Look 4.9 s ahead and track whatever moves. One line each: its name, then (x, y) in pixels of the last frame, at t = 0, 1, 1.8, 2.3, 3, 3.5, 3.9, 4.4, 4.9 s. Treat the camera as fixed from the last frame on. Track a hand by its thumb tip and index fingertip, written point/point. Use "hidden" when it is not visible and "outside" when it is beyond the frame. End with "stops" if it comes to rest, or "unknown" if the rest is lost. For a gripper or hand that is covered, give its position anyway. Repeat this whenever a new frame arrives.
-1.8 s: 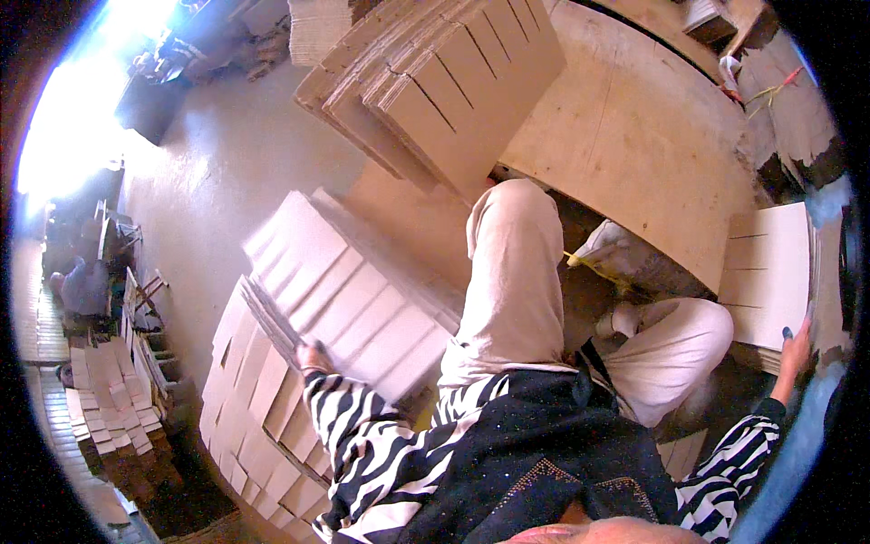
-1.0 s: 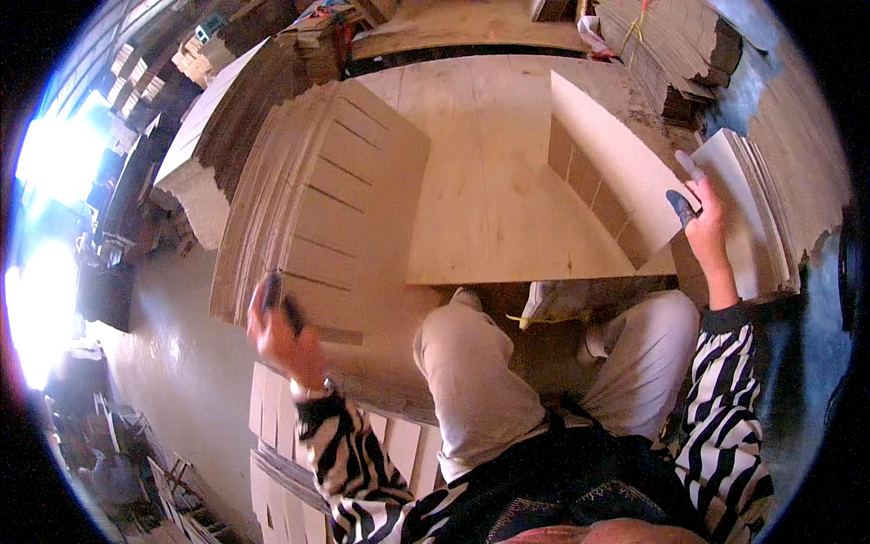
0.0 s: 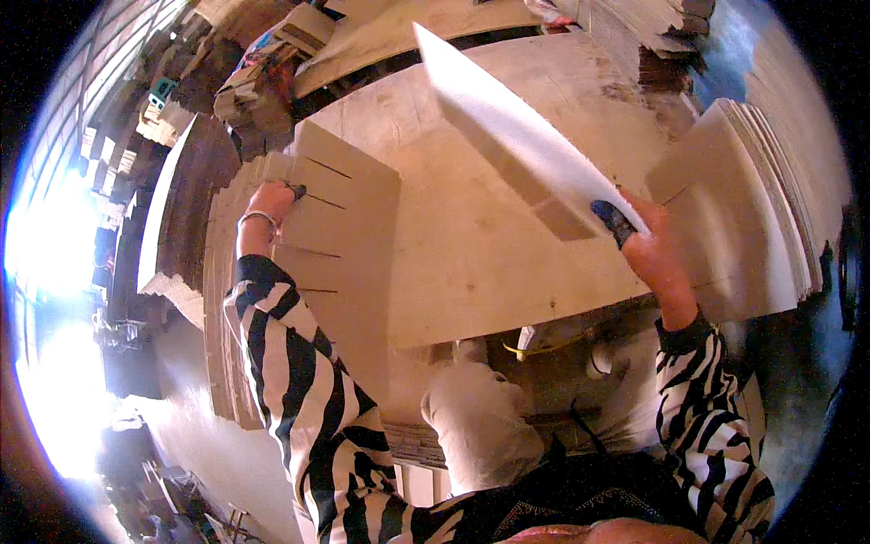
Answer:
short three-slot cardboard sheet: (523, 143) (513, 160) (528, 126) (543, 156) (581, 176) (549, 216) (542, 198) (517, 224) (456, 216)
long slotted cardboard strip: (343, 252) (342, 261) (389, 277) (435, 308) (540, 279) (435, 308) (431, 300) (433, 314) (447, 316)
left hand: (293, 204)/(284, 197) (319, 185)/(312, 178) (374, 186)/(371, 180) (445, 243)/(452, 236) (565, 327)/(561, 309) (468, 244)/(465, 242) (437, 233)/(439, 227) (443, 241)/(442, 238) (441, 259)/(436, 258)
right hand: (605, 213)/(601, 195) (600, 231)/(595, 205) (619, 234)/(616, 202) (643, 278)/(632, 235) (635, 255)/(640, 227) (634, 281)/(633, 253) (619, 264)/(617, 237) (604, 264)/(596, 239) (553, 259)/(544, 242)

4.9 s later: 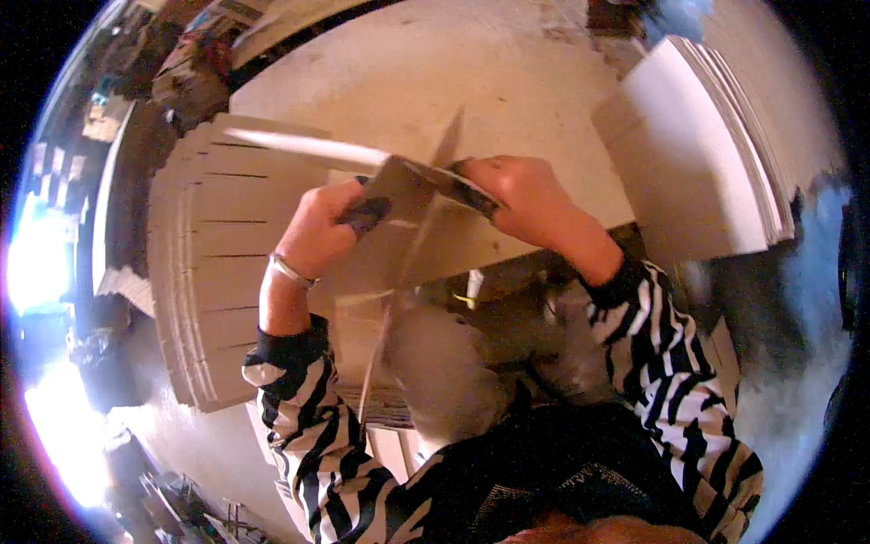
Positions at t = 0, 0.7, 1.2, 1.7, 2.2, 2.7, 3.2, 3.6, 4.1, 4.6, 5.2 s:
short three-slot cardboard sheet: (367, 158) (322, 117) (326, 122) (416, 136) (347, 127) (349, 132) (343, 123) (428, 87) (398, 142) (454, 152) (308, 149)
long slotted cardboard strip: (387, 272) (383, 238) (418, 274) (420, 262) (372, 250) (390, 248) (435, 257) (436, 247) (400, 262) (403, 302) (281, 416)
long slotted cardboard strip: (252, 245) (264, 235) (289, 250) (334, 267) (316, 233) (333, 229) (369, 272) (389, 257) (355, 269) (354, 268) (235, 410)
long slotted cardboard strip: hidden hidden (201, 205) (201, 205) (256, 237) (251, 233) (288, 249) (301, 236) (296, 255) (338, 198) (318, 162)
left hand: (356, 206)/(352, 206) (201, 175)/(193, 161) (265, 169)/(275, 166) (311, 179)/(319, 184) (212, 168)/(201, 165) (203, 167)/(202, 155) (264, 166)/(264, 157) (286, 145)/(295, 147) (278, 160)/(278, 133) (253, 409)/(235, 377) (282, 289)/(271, 274)
right hand: (481, 195)/(468, 176) (491, 176)/(479, 153) (497, 194)/(488, 163) (494, 189)/(476, 151) (502, 197)/(483, 168) (512, 188)/(491, 161) (528, 184)/(512, 155) (534, 181)/(514, 145) (541, 167)/(525, 135) (567, 139)/(553, 105) (756, 210)/(772, 183)

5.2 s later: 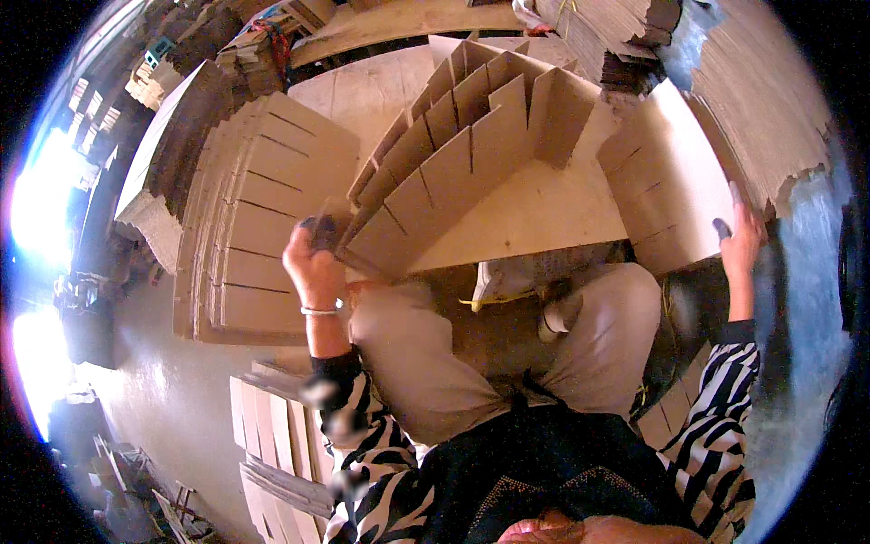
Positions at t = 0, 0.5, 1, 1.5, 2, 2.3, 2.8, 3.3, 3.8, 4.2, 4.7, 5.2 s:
long slotted cardboard strip: (391, 133) (387, 136) (322, 166) (299, 189) (296, 175) (303, 173) (297, 190) (352, 177) stops
short three-slot cardboard sheet: (666, 184) (643, 90) (443, 104) (405, 134) (408, 127) (416, 128) (354, 157) (404, 161) (437, 196) (431, 199) (391, 208) (360, 243)
short three-slot cardboard sheet: hidden (677, 185) (677, 185) (677, 185) (677, 185) (677, 185) (677, 185) (677, 185) (677, 185) (677, 185) (684, 175) (486, 84)
left hand: (328, 233)/(323, 217) (317, 245)/(295, 240) (292, 175)/(278, 161) (307, 186)/(281, 167) (307, 177)/(300, 167) (306, 175)/(303, 165) (290, 212)/(314, 196) (400, 264)/(396, 259) (402, 282)/(402, 269) (331, 222)/(328, 213) (345, 157)/(346, 150) (311, 198)/(306, 182)
right hand: (728, 219)/(740, 194) (773, 168)/(766, 147) (597, 78)/(583, 66) (524, 89)/(517, 72) (521, 59)/(508, 42) (496, 100)/(485, 72) (396, 168)/(383, 140) (469, 190)/(454, 170) (519, 243)/(506, 233) (518, 246)/(501, 229) (729, 201)/(736, 173) (622, 86)/(611, 48)

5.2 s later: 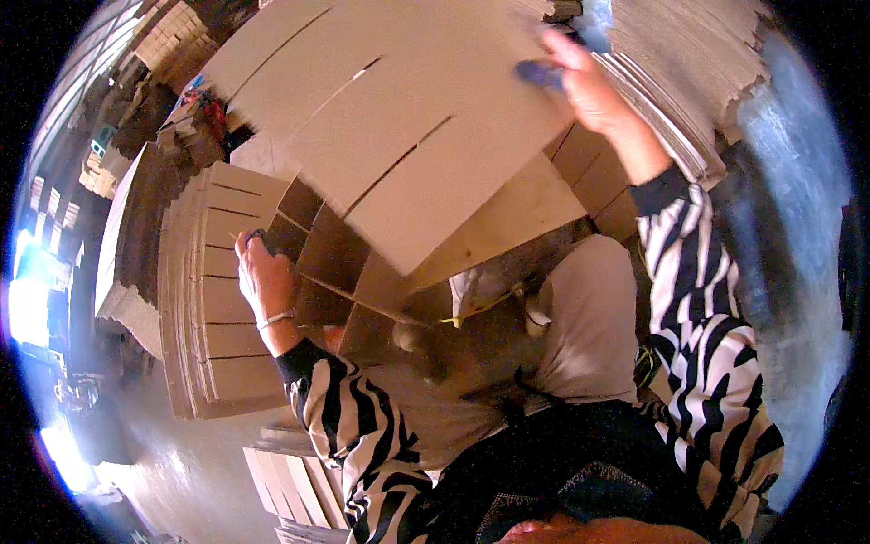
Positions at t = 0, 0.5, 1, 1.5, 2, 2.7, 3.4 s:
short three-slot cardboard sheet: (326, 290) (337, 292) (351, 290) (343, 291) (351, 287) (347, 293) (335, 299)
short three-slot cardboard sheet: (394, 109) (356, 152) (359, 161) (341, 208) (356, 204) (352, 218) (358, 255)
left hand: (270, 257)/(262, 242) (277, 254)/(270, 246) (297, 261)/(279, 224) (279, 253)/(270, 237) (284, 249)/(277, 242) (288, 248)/(282, 244) (279, 257)/(277, 246)
right hand: (540, 67)/(521, 32) (433, 82)/(406, 32) (408, 93)/(351, 48) (386, 198)/(330, 170) (453, 212)/(387, 176) (442, 229)/(370, 200) (679, 186)/(689, 149)

